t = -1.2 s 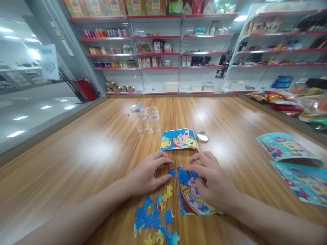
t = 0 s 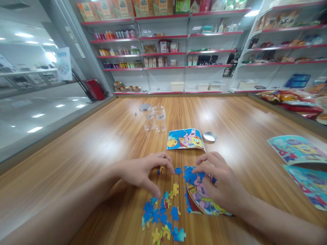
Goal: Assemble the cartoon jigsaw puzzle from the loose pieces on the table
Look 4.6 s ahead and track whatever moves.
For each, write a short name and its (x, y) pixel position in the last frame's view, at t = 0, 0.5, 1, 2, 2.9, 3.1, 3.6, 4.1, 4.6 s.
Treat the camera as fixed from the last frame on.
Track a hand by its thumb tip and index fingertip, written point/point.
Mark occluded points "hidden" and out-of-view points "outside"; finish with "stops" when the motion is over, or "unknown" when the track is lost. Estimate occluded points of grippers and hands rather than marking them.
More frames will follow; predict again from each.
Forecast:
small blue jigsaw piece: (178, 171) (178, 171) (178, 171) (173, 187) stops
blue jigsaw piece with white line: (154, 201) (153, 201) (153, 200) (155, 188) (178, 172) (179, 170) (179, 170) (180, 170) (182, 169)
left hand: (161, 198)/(175, 178) (163, 195)/(159, 184) (148, 199)/(147, 199) (152, 192)/(151, 191) (176, 171)/(175, 171) (178, 168)/(178, 168) (176, 167)/(180, 164) (179, 171)/(180, 168) (181, 171)/(181, 166)
right hand: (207, 174)/(194, 174) (206, 175)/(194, 174) (203, 176)/(189, 170) (195, 197)/(179, 188) (201, 178)/(190, 175) (201, 178)/(189, 174) (201, 177)/(189, 171) stops

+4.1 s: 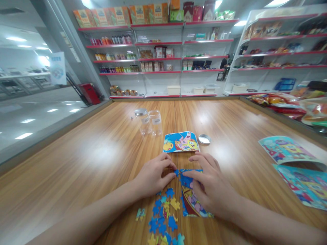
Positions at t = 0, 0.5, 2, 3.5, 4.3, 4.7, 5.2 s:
left hand: (175, 175)/(176, 171) (177, 174)/(177, 169) (166, 175)/(181, 170) (169, 173)/(177, 172) (173, 173)/(182, 167) (173, 174)/(183, 167) (171, 175)/(184, 172)
right hand: (196, 180)/(183, 174) (196, 178)/(184, 173) (210, 168)/(202, 165) (211, 171)/(204, 173) (202, 192)/(186, 185) (204, 189)/(188, 179) (208, 180)/(194, 177)

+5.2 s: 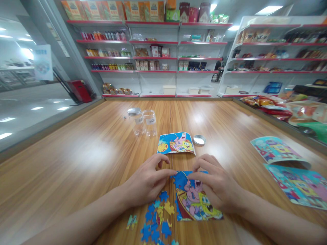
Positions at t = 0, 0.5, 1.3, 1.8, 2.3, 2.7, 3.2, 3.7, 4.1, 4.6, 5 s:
left hand: (165, 177)/(178, 174) (166, 187)/(181, 189) (176, 175)/(177, 175) (175, 173)/(175, 175) (175, 172)/(174, 175) (173, 171)/(175, 169) (170, 173)/(172, 171) (173, 179)/(172, 181) (172, 177)/(170, 181) (172, 176)/(176, 178) (169, 178)/(176, 177)
right hand: (203, 181)/(189, 179) (196, 191)/(182, 186) (192, 190)/(182, 188) (193, 194)/(181, 188) (192, 192)/(180, 189) (192, 192)/(181, 189) (193, 194)/(181, 188) stops

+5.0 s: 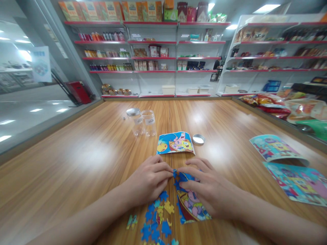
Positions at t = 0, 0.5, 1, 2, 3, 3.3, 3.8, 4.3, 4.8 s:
blue jigsaw piece with white line: (175, 174) (174, 171) (173, 168) hidden (162, 177) stops
left hand: (168, 177)/(176, 177) (172, 176)/(178, 176) (171, 171)/(176, 171) (164, 194)/(164, 195) (150, 196)/(151, 193) (153, 197)/(151, 192) (152, 200)/(148, 197) (160, 221)/(151, 217) (160, 219)/(150, 217)
right hand: (192, 194)/(181, 187) (193, 188)/(184, 186) (194, 187)/(184, 186) (192, 194)/(182, 189) (195, 193)/(182, 190) (195, 192)/(183, 190) (195, 192)/(183, 190) (189, 189)/(183, 188) (187, 188)/(182, 188)

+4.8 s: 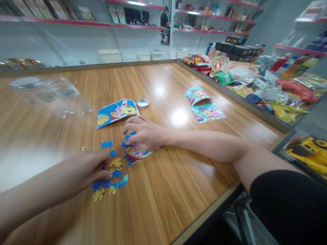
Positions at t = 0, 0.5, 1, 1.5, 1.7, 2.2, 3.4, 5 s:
right hand: (132, 143)/(129, 145) (132, 142)/(128, 145) (132, 142)/(128, 145) (133, 143)/(128, 145) (133, 143)/(128, 145) (133, 142)/(128, 146) (133, 144)/(126, 146) (133, 130)/(128, 122)

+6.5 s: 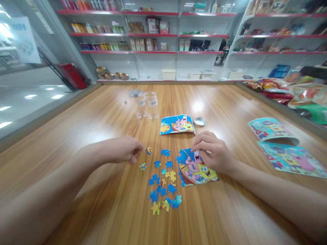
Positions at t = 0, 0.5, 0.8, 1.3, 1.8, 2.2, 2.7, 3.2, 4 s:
blue jigsaw piece with yellow mark: (157, 164) (157, 164) (157, 164) (154, 165) (167, 159) (164, 157) (159, 154) hidden hidden
left hand: (130, 159)/(132, 158) (125, 146)/(125, 150) (149, 150)/(150, 154) (152, 165)/(148, 165) (168, 163)/(168, 163) (164, 157)/(170, 157) (163, 163)/(163, 163) (168, 183)/(178, 166) (166, 196)/(180, 166)

